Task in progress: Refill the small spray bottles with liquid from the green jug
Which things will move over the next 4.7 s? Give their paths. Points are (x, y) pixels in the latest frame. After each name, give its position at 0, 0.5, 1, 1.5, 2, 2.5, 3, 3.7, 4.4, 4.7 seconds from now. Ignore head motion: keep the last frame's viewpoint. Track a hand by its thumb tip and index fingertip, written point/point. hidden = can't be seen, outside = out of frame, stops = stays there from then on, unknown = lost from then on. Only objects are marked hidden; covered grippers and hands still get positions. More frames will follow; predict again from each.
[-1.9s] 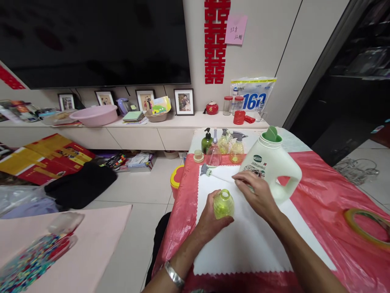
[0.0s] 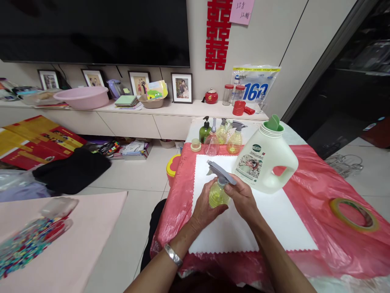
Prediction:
small yellow spray bottle: (218, 195) (218, 196) (218, 198) (219, 199) (218, 196) (218, 193) (224, 199) stops
grey trigger spray head: (221, 174) (224, 177) (224, 176) (225, 178) (226, 179) (227, 180) (228, 182) (222, 185) (223, 179) (223, 179)
left hand: (228, 206)/(216, 180) (228, 206)/(216, 178) (221, 198)/(219, 180) (222, 198)/(221, 181) (231, 193)/(220, 180) (226, 188)/(223, 182) (224, 187)/(224, 180) (223, 189)/(222, 182) (219, 190)/(220, 182) (219, 187)/(220, 182)
right hand: (225, 185)/(220, 174) (225, 186)/(220, 175) (223, 188)/(221, 177) (225, 188)/(220, 180) (220, 188)/(220, 182) (228, 191)/(223, 182) (227, 189)/(225, 180) (226, 192)/(224, 180) (220, 191)/(225, 183) (226, 190)/(221, 178)

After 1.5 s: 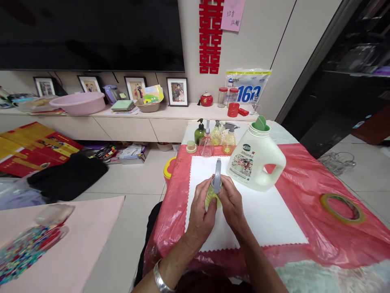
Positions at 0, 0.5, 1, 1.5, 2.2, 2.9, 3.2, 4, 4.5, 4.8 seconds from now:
left hand: (214, 196)/(214, 180) (223, 191)/(213, 179) (218, 187)/(215, 181) (216, 185)/(216, 179) (215, 188)/(215, 181) (212, 188)/(213, 181) (212, 186)/(213, 181) stops

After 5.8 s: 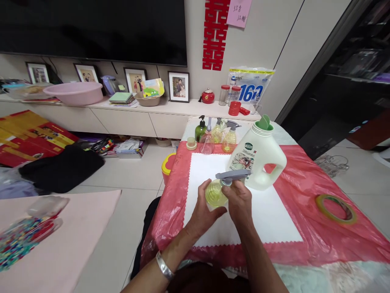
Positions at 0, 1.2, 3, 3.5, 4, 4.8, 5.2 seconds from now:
small yellow spray bottle: (216, 195) (317, 176) (292, 151) stops
grey trigger spray head: (232, 176) (372, 153) (305, 135) stops
small yellow spray bottle: (229, 141) (229, 141) (229, 141) (231, 138) (213, 160) (211, 202) (213, 202)
grey trigger spray head: (232, 125) (232, 125) (232, 125) (237, 120) (219, 133) (212, 184) (215, 191)
left hand: (226, 206)/(210, 181) (214, 196)/(216, 187) (225, 124)/(231, 123) (233, 120)/(233, 121) (215, 127)/(224, 119) (218, 208)/(210, 185) (220, 207)/(219, 186)
right hand: (222, 185)/(221, 177) (305, 180)/(323, 163) unknown

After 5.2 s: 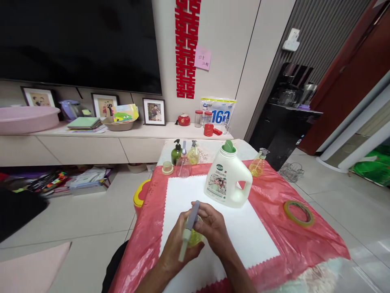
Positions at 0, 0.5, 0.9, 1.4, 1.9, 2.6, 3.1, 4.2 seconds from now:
pale green detergent jug: (227, 177) (227, 177) (227, 177) (227, 177) (227, 177) (228, 176) (241, 184) hidden
small yellow spray bottle: (193, 234) (192, 235) (197, 239) (199, 243) (186, 212) (187, 212) (190, 211) (190, 209)
grey trigger spray head: (191, 221) (200, 219) (205, 217) (291, 197) (213, 223) (211, 233) stops
left hand: (200, 239)/(197, 213) (202, 240)/(195, 217) (203, 250)/(200, 220) (202, 265)/(201, 228) (195, 221)/(181, 200) (195, 221)/(180, 201) (195, 223)/(181, 201) (198, 223)/(182, 200)
right hand: (193, 224)/(191, 207) (194, 228)/(192, 212) (195, 232)/(194, 215) (270, 196)/(262, 183) (220, 222)/(214, 215) (240, 185)/(243, 183) (255, 182)/(256, 175) unknown

